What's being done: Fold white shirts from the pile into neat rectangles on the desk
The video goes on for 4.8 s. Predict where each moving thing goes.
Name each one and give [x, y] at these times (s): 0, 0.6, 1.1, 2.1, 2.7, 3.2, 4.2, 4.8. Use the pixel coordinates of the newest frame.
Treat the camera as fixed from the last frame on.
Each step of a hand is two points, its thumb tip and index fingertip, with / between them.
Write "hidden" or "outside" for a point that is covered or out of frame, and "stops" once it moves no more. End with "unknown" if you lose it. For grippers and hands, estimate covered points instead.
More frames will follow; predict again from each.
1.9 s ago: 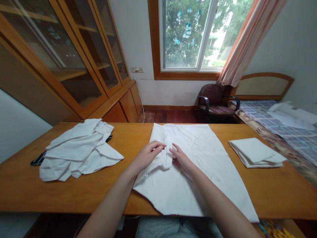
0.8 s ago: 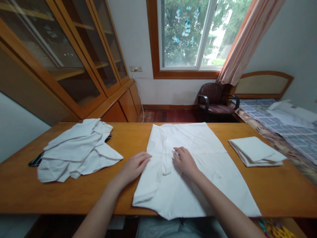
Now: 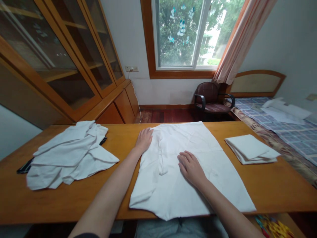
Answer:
left hand: [151, 136]/[153, 131] [152, 129]/[153, 129] [148, 127]/[149, 128] [158, 133]/[158, 128] [155, 138]/[156, 134] [159, 137]/[160, 132] [158, 140]/[157, 133] [159, 160]/[159, 149]
right hand: [181, 164]/[177, 158] [153, 189]/[152, 187] [156, 196]/[158, 194] [155, 207]/[154, 202] [158, 176]/[153, 168] [164, 165]/[161, 155] [171, 170]/[165, 170] [187, 158]/[185, 151]

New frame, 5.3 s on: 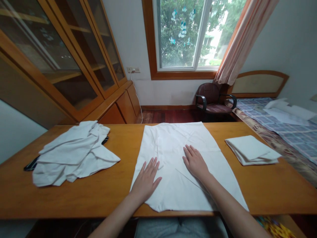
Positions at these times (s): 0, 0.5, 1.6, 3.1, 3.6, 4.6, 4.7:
white shirt: [184, 164] [184, 164] [183, 163] [176, 165] [166, 164] [182, 164] [182, 164]
left hand: [160, 177]/[160, 161] [159, 159]/[161, 151] [165, 162]/[168, 153] [134, 159]/[131, 149] [131, 150]/[131, 138] [170, 167]/[174, 161] [166, 164]/[170, 157]

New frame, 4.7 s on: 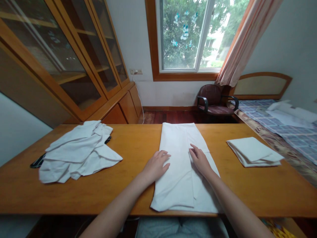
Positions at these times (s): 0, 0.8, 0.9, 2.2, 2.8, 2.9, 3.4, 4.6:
left hand: [168, 164]/[171, 157] [155, 153]/[156, 145] [155, 146]/[156, 141] [164, 126]/[164, 127] [164, 128]/[164, 127] [166, 133]/[167, 130] [157, 140]/[154, 135] [159, 144]/[153, 137]
right hand: [191, 151]/[189, 145] [179, 148]/[182, 136] [179, 148]/[182, 136] [180, 148]/[181, 139] [180, 148]/[179, 139] [180, 148]/[178, 139] [178, 147]/[180, 137] [174, 149]/[177, 140]

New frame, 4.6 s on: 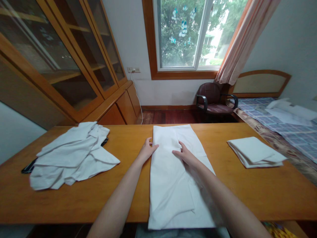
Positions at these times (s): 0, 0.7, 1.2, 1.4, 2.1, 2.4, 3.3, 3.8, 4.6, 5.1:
white shirt: [179, 171] [180, 171] [181, 170] [183, 168] [183, 158] [178, 160] [173, 161] [171, 153] [171, 146] [171, 150]
left hand: [158, 145]/[151, 139] [156, 146]/[150, 139] [156, 146]/[151, 140] [156, 146]/[151, 140] [150, 155]/[151, 150] [154, 145]/[154, 140] [139, 161]/[135, 151] [139, 150]/[136, 145] [142, 153]/[140, 150] [137, 161]/[134, 159]
right hand: [173, 151]/[177, 141] [180, 156]/[183, 145] [183, 157]/[183, 150] [184, 156]/[184, 148] [181, 156]/[180, 148] [177, 161]/[173, 152] [206, 162]/[208, 153] [202, 151]/[203, 144] [204, 149]/[205, 152] [208, 155]/[207, 151]

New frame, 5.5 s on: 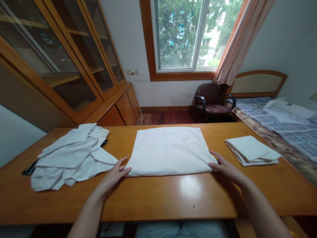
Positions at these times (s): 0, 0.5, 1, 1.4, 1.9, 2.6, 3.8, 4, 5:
left hand: [132, 166]/[129, 158] [134, 157]/[133, 160] [132, 161]/[129, 167] [130, 163]/[128, 167] [133, 156]/[131, 155] [141, 153]/[139, 150] [138, 147]/[135, 144] [138, 158]/[134, 149] [134, 159]/[135, 150]
right hand: [209, 161]/[209, 152] [207, 154]/[206, 156] [206, 153]/[206, 154] [210, 155]/[212, 159] [209, 154]/[209, 150] [198, 142]/[199, 142] [201, 148]/[199, 147] [203, 150]/[203, 142] [205, 156]/[203, 148]

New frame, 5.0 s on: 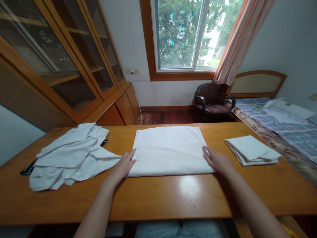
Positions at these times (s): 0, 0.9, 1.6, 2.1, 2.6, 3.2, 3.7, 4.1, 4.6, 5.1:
white shirt: [169, 151] [169, 151] [169, 151] [170, 151] [174, 159] [165, 169] [165, 169] [165, 171] [165, 171] [161, 172]
left hand: [134, 158]/[135, 150] [152, 156]/[151, 147] [140, 155]/[141, 148] [160, 175]/[165, 165] [146, 153]/[148, 148] [157, 150]/[155, 143] [160, 151]/[161, 143] [158, 152]/[160, 145] [156, 153]/[159, 145] [153, 153]/[155, 146]
right hand: [205, 155]/[204, 148] [196, 153]/[195, 145] [205, 154]/[205, 146] [190, 152]/[187, 147] [188, 167]/[186, 165] [176, 159]/[171, 156] [175, 160]/[175, 151] [176, 161]/[176, 152] [182, 158]/[182, 150] [184, 156]/[182, 150]

